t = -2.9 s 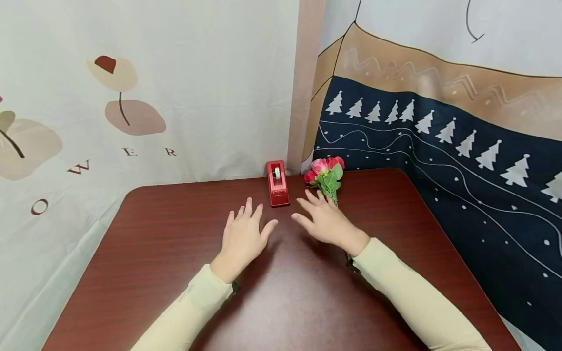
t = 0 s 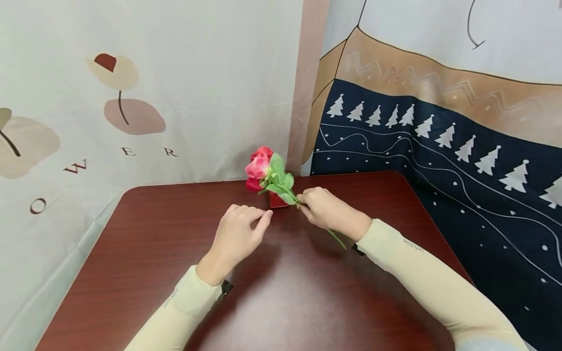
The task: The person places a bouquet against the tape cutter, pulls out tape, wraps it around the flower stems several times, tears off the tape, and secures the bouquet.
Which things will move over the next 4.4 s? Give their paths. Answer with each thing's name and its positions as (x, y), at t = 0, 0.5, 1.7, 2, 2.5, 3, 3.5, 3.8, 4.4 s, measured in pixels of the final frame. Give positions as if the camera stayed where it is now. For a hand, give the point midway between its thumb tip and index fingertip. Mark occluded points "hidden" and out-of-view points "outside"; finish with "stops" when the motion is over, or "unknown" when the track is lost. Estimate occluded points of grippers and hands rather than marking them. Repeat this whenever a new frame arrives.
bouquet of red and pink roses: (279, 185) (242, 204) (240, 205) (239, 205) (236, 204) stops
left hand: (262, 217) (263, 219) (265, 208) (262, 208) (267, 207) (264, 195) stops
right hand: (291, 207) (267, 221) (271, 219) (282, 221) (279, 219) (276, 191) stops

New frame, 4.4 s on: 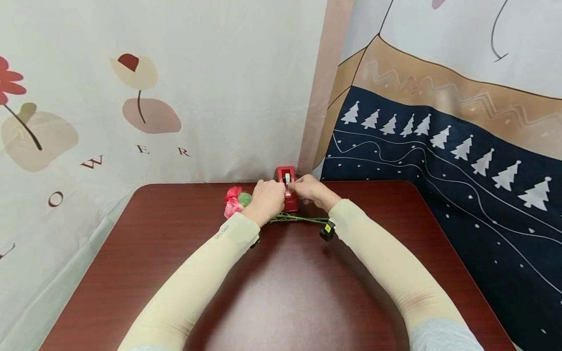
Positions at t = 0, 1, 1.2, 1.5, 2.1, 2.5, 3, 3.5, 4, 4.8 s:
left hand: (273, 200) (273, 200) (273, 200) (273, 200) (275, 208) (278, 221) (274, 220) stops
right hand: (284, 192) (288, 205) (290, 211) (290, 217) (288, 227) (288, 228) (288, 228) (288, 231) (285, 231) (290, 220)

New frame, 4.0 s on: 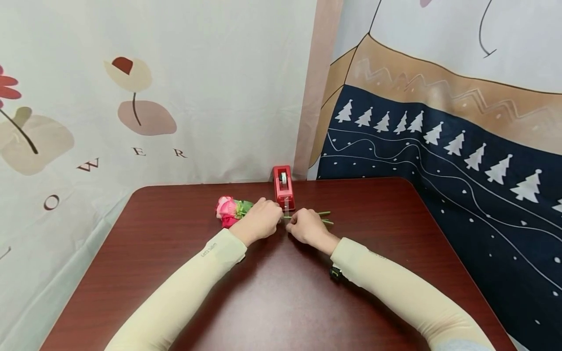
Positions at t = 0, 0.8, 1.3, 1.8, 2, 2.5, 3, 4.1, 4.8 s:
left hand: (267, 223) (270, 223) (270, 224) (270, 225) (271, 224) (270, 223) (270, 220) (278, 219) (270, 217)
right hand: (282, 230) (286, 219) (283, 224) (282, 224) (282, 222) (285, 220) (286, 220) (286, 218) (284, 215)

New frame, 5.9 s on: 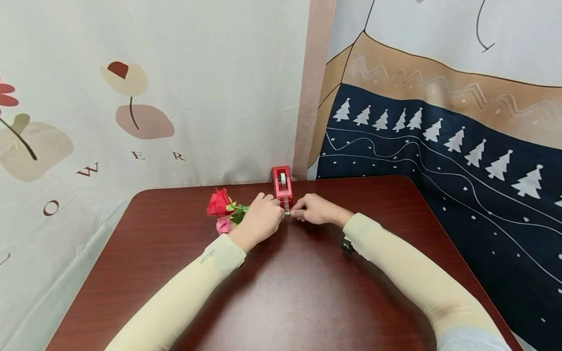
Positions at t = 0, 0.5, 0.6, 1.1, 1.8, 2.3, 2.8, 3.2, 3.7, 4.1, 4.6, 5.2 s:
bouquet of red and pink roses: (243, 211) (243, 212) (243, 212) (244, 210) (245, 211) (244, 211) (245, 207) (245, 209) (244, 203) stops
right hand: (284, 217) (283, 214) (283, 214) (283, 212) (284, 213) (283, 212) (283, 210) stops

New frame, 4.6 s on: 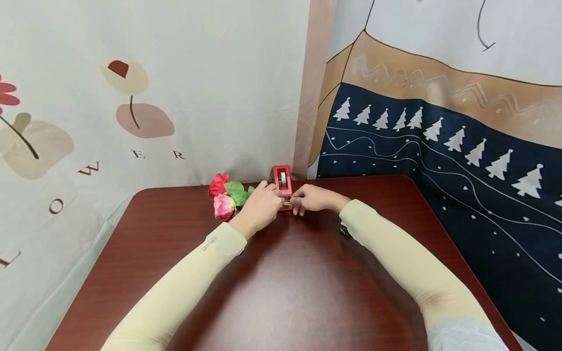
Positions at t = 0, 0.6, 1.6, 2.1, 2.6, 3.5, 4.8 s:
bouquet of red and pink roses: (243, 198) (244, 200) (242, 205) (242, 206) (242, 208) (243, 223) (244, 213)
left hand: (269, 206) (272, 206) (275, 205) (275, 206) (276, 209) (276, 222) (276, 219)
right hand: (284, 206) (284, 206) (281, 204) (281, 203) (282, 206) (284, 218) (284, 217)

